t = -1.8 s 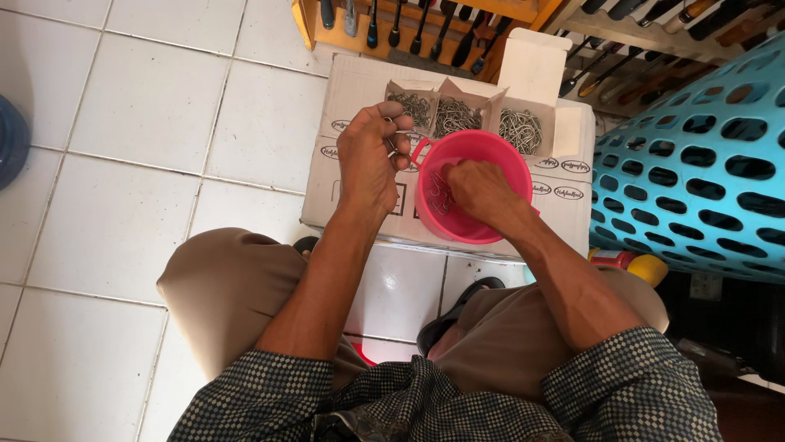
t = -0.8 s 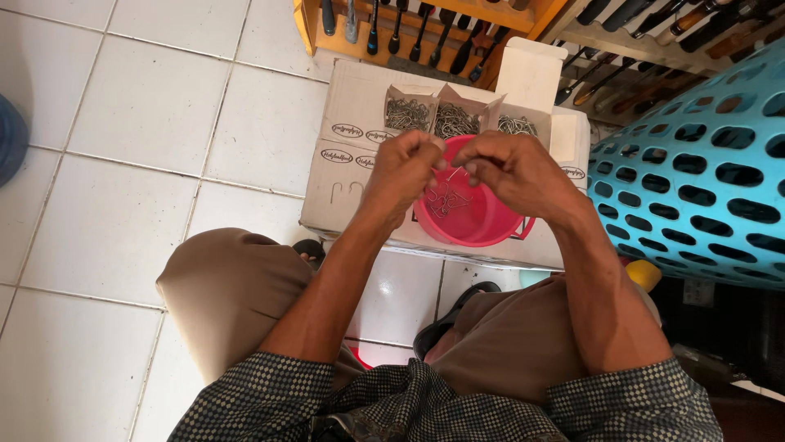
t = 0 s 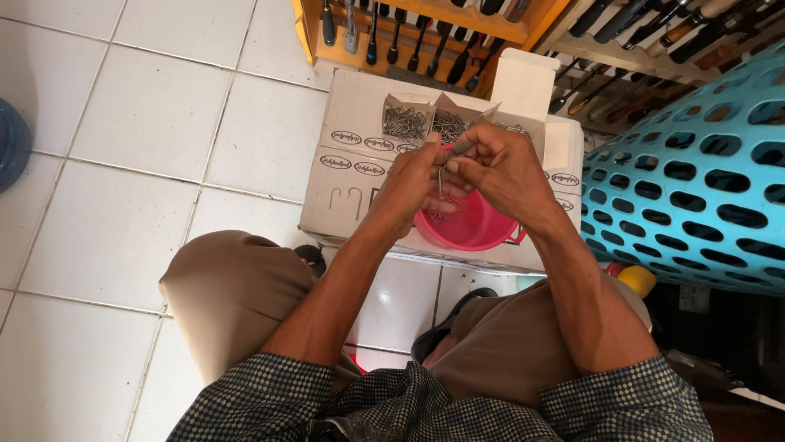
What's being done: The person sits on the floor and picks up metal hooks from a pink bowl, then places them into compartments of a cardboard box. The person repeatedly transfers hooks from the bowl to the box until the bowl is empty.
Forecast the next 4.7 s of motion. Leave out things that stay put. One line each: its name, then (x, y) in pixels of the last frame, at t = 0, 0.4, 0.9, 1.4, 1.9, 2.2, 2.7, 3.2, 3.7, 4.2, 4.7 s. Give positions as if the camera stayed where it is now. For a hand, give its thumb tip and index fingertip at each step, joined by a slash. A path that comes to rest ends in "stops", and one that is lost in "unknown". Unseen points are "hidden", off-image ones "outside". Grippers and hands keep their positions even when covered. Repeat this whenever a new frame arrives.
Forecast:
large silver fishing hooks: (440, 182) (439, 180) (417, 168) (396, 156) (375, 144) (373, 144) (382, 153) (390, 156) hidden hidden hidden
small silver fishing hook: (445, 162) (444, 162) (448, 154) (423, 154) (416, 130) hidden hidden hidden hidden hidden hidden
left hand: (437, 133)/(462, 161) (439, 131)/(464, 160) (444, 158)/(449, 159) (420, 144)/(422, 144) (373, 127)/(379, 124) (369, 127)/(374, 124) (382, 129)/(389, 124) (393, 132)/(401, 129) (443, 156)/(446, 159) (463, 179)/(463, 174) (449, 155)/(448, 153)
right hand: (447, 165)/(449, 149) (445, 165)/(450, 148) (454, 148)/(461, 134) (433, 157)/(433, 159) (423, 133)/(425, 142) (425, 122)/(428, 128) (438, 199)/(439, 197) (431, 198)/(434, 201) (476, 173)/(459, 164) (472, 168)/(465, 153) (449, 168)/(450, 159)

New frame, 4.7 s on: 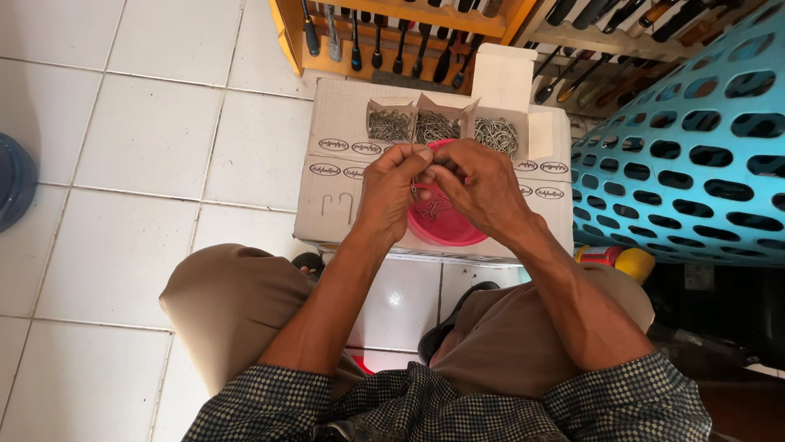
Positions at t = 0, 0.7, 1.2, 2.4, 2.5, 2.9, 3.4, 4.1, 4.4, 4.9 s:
large silver fishing hooks: hidden (415, 161) (411, 160) (409, 158) (409, 158) (403, 156) (330, 130) (332, 128) (356, 136) (364, 140)
small silver fishing hook: (434, 169) (420, 172) (418, 174) (415, 170) (414, 170) (410, 170) hidden hidden hidden hidden
left hand: (430, 153)/(429, 152) (408, 149)/(420, 140) (414, 158)/(416, 140) (393, 142)/(413, 133) (392, 141)/(412, 134) (388, 141)/(408, 132) (308, 116)/(329, 102) (311, 113)/(332, 101) (339, 118)/(359, 110) (348, 122)/(368, 115)
right hand: (428, 166)/(429, 157) (429, 170)/(433, 169) (427, 173)/(428, 170) (423, 171)/(430, 174) (422, 171)/(430, 174) (423, 171)/(428, 170) (421, 147)/(425, 150) (420, 151)/(421, 159) (452, 204)/(450, 197) (426, 210)/(426, 202)

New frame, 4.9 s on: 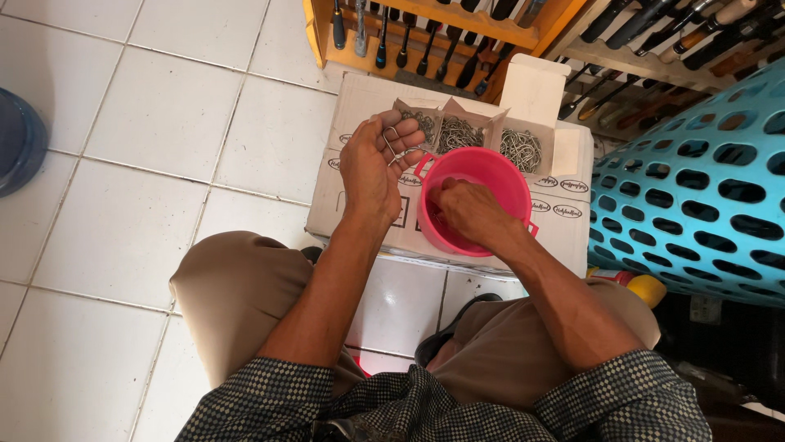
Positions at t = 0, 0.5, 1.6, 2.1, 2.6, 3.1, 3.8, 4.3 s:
right hand: (442, 217)/(442, 208) (441, 208)/(445, 204) (474, 187)/(470, 189) (474, 189)/(471, 191) (475, 187)/(466, 190) stops

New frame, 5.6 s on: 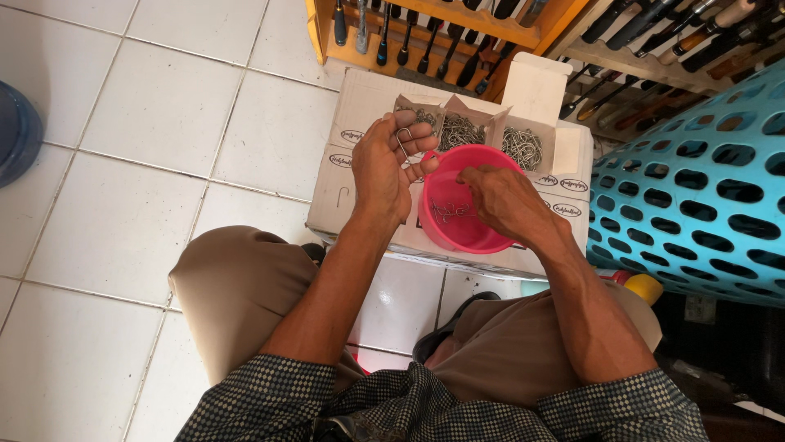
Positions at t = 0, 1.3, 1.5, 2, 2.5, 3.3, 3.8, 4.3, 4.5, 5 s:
large silver fishing hooks: (402, 139) (403, 140) (403, 140) (405, 141) (408, 141) (413, 142) (418, 142) stops
left hand: (388, 118)/(412, 116) (390, 118)/(413, 116) (389, 119)/(413, 117) (389, 119)/(413, 117) (394, 120)/(418, 116) (399, 120)/(423, 118) (402, 120)/(428, 119) stops
right hand: (475, 188)/(462, 190) (474, 188)/(461, 190) (476, 191)/(461, 191) (475, 192)/(462, 195) (478, 195)/(466, 196) (483, 198)/(472, 198) (488, 204)/(478, 203) stops

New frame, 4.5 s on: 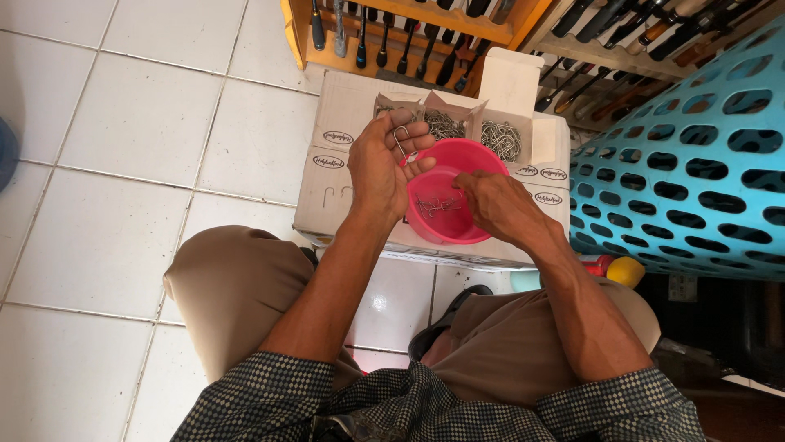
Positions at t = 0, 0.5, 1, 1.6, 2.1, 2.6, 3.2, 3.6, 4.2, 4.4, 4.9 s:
large silver fishing hooks: (400, 139) (401, 139) (404, 140) (406, 141) (406, 141) (405, 141) (406, 141) (406, 141) (408, 145) (414, 148) hidden
small silver fishing hook: hidden hidden hidden (454, 195) (454, 196) (452, 196) (453, 197) (455, 196) (468, 172) (471, 166) (462, 160)
left hand: (383, 117)/(408, 116) (385, 118)/(410, 116) (388, 118)/(411, 117) (390, 118)/(415, 118) (390, 118)/(415, 118) (389, 119)/(414, 118) (390, 118)/(415, 118) (390, 118)/(414, 121) (393, 120)/(418, 124) (404, 124)/(425, 128) (456, 156)/(456, 150)
right hand: (471, 195)/(461, 196) (468, 190)/(465, 195) (469, 193)/(466, 196) (470, 200)/(468, 202) (470, 200)/(466, 204) (470, 199)/(463, 203) (469, 199)/(463, 204) (468, 198)/(463, 202) (473, 164)/(475, 164) (482, 160)/(482, 152) (473, 154)/(474, 153)

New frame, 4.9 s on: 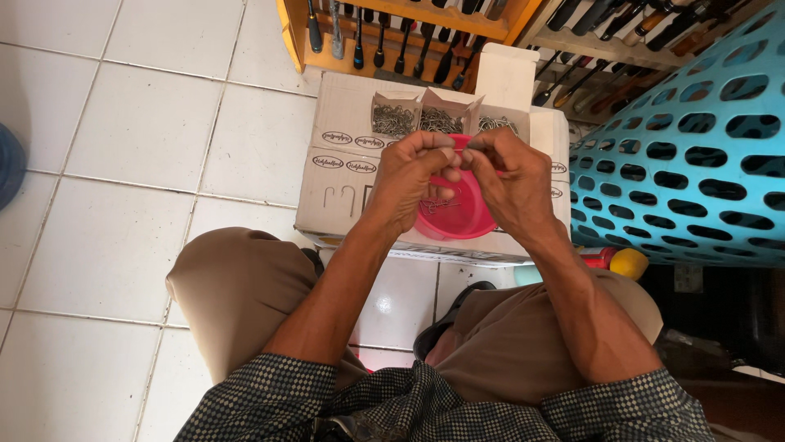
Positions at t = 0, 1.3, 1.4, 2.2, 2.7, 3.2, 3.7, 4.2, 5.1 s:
large silver fishing hooks: hidden (348, 120) (348, 119) (372, 117) (347, 122) (349, 122) (362, 128) (368, 129) (384, 139)
small silver fishing hook: (459, 155) (399, 110) (399, 111) (375, 131) hidden hidden hidden hidden hidden
left hand: (453, 152)/(453, 146) (336, 98)/(350, 90) (336, 98)/(352, 92) (339, 99)/(371, 93) (333, 109)/(338, 96) (335, 104)/(338, 92) (350, 110)/(355, 100) (358, 112)/(364, 101) (378, 115)/(389, 111)
right hand: (469, 149)/(471, 148) (411, 116)/(409, 113) (410, 115)/(407, 112) (376, 127)/(387, 135) (406, 126)/(408, 124) (423, 130)/(417, 130) (427, 209)/(437, 200) (421, 205)/(429, 190) (457, 156)/(451, 161)

